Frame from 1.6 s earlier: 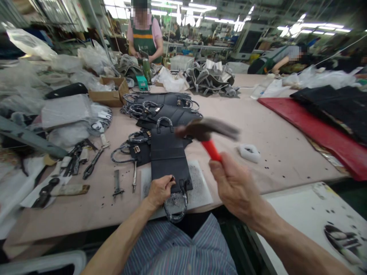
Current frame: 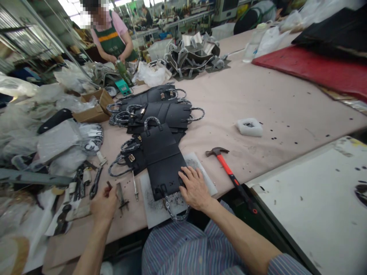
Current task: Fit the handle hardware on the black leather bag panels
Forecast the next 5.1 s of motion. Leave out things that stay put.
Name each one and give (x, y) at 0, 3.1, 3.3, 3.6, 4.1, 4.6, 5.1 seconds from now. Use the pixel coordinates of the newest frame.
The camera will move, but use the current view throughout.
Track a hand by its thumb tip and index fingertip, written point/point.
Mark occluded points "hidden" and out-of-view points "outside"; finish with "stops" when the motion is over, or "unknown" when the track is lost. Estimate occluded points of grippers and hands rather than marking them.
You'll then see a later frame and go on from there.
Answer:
black leather bag panel with handles: (166, 115) (166, 115) (166, 115) (166, 115) (161, 116) (186, 175) (212, 197)
right hand: (182, 187)/(178, 173) (181, 186)/(176, 180) (182, 177)/(179, 171) (195, 136)/(196, 134) (191, 111)/(190, 114) (247, 150)/(239, 156) unknown

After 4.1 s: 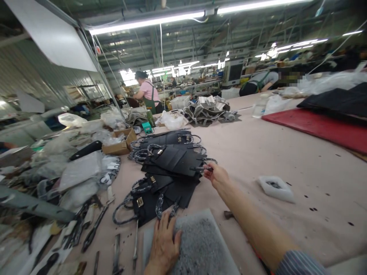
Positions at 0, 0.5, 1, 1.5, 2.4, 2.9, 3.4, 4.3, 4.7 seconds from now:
black leather bag panel with handles: (178, 160) (204, 245) outside (168, 185) (176, 201) stops
flat metal punch with crossbar guide: (116, 254) (116, 254) (116, 254) (116, 254) (116, 254) (116, 254) (112, 253) (143, 246) (144, 249)
left hand: (175, 231)/(176, 219) (155, 241)/(155, 228) outside (156, 225)/(153, 212) outside/(173, 268) (119, 259)/(112, 268) (122, 256)/(117, 262) (154, 246)/(154, 242) (155, 249)/(153, 245)
right hand: (209, 161)/(207, 164) (287, 237)/(276, 240) unknown

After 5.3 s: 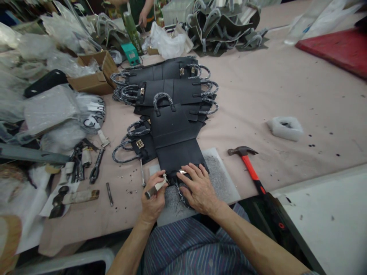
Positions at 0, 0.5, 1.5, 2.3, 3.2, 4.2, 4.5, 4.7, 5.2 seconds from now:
claw hammer with red and black handle: (256, 180) (256, 180) (256, 180) (255, 184) hidden (251, 175) stops
flat metal punch with crossbar guide: (156, 188) (155, 188) (157, 179) (166, 173) (166, 171) (160, 171) (159, 175) (158, 176) (184, 164)
left hand: (165, 184)/(164, 181) (164, 183)/(164, 180) (165, 178)/(167, 176) (167, 178)/(170, 173) (168, 178)/(171, 174) (166, 174)/(167, 170) (166, 177)/(169, 174) (166, 179)/(168, 174) (196, 166)/(195, 163)
right hand: (183, 187)/(177, 175) (183, 187)/(177, 175) (183, 187)/(177, 175) (248, 178)/(250, 186) unknown

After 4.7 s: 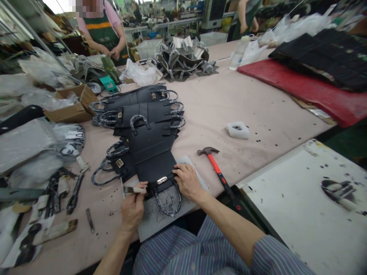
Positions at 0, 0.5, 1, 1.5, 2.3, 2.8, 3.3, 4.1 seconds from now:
claw hammer with red and black handle: (220, 174) (220, 174) (220, 174) (220, 174) (220, 174) (220, 174) (220, 174) (213, 164)
flat metal punch with crossbar guide: (135, 190) (156, 175) (163, 176) (164, 175) (165, 179) (165, 176) (171, 169) (173, 169)
left hand: (143, 191)/(145, 187) (167, 174)/(167, 172) (172, 174)/(172, 171) (172, 174)/(173, 170) (173, 176)/(174, 173) stops
right hand: (176, 177)/(171, 172) (181, 176)/(178, 170) (182, 175)/(178, 169) (182, 175)/(178, 169) (183, 175)/(178, 169) (182, 175)/(179, 169) (203, 171)/(202, 164) (210, 166)/(216, 174)

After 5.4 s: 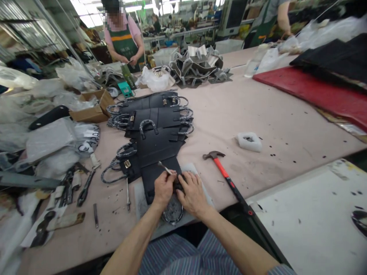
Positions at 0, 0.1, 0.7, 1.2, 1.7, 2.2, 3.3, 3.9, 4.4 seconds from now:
flat metal punch with crossbar guide: (166, 169) (147, 164) (112, 197) stops
left hand: (171, 171)/(172, 172) (156, 162)/(160, 166) (117, 201)/(113, 211) (121, 200)/(123, 199) (153, 196)/(157, 197) (144, 201)/(156, 199) (113, 208)/(118, 202) (96, 212)/(93, 218) (130, 198)/(127, 202)
right hand: (178, 190)/(177, 176) (177, 191)/(177, 177) (178, 192)/(177, 178) (178, 192)/(176, 180) (171, 186)/(173, 186) (178, 190)/(178, 192) (181, 196)/(172, 187) (181, 192)/(174, 183) (181, 193)/(174, 183)

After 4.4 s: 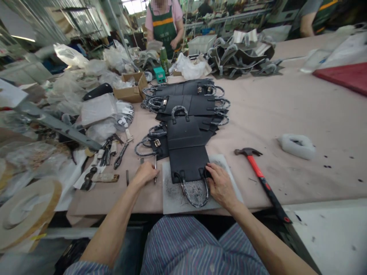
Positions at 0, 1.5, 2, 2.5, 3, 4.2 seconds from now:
long shiny steel punch: (155, 168) (170, 165) (171, 165) (176, 168) (178, 168) (184, 166)
left hand: (158, 171)/(155, 174) (181, 167)/(180, 163) (181, 167)/(180, 162) (186, 169)/(187, 167) (188, 170)/(188, 168) (190, 171)/(191, 168)
right hand: (210, 178)/(204, 167) (211, 177)/(205, 166) (211, 177)/(205, 166) (211, 177)/(206, 166) (211, 177)/(206, 166) (251, 176)/(252, 167)

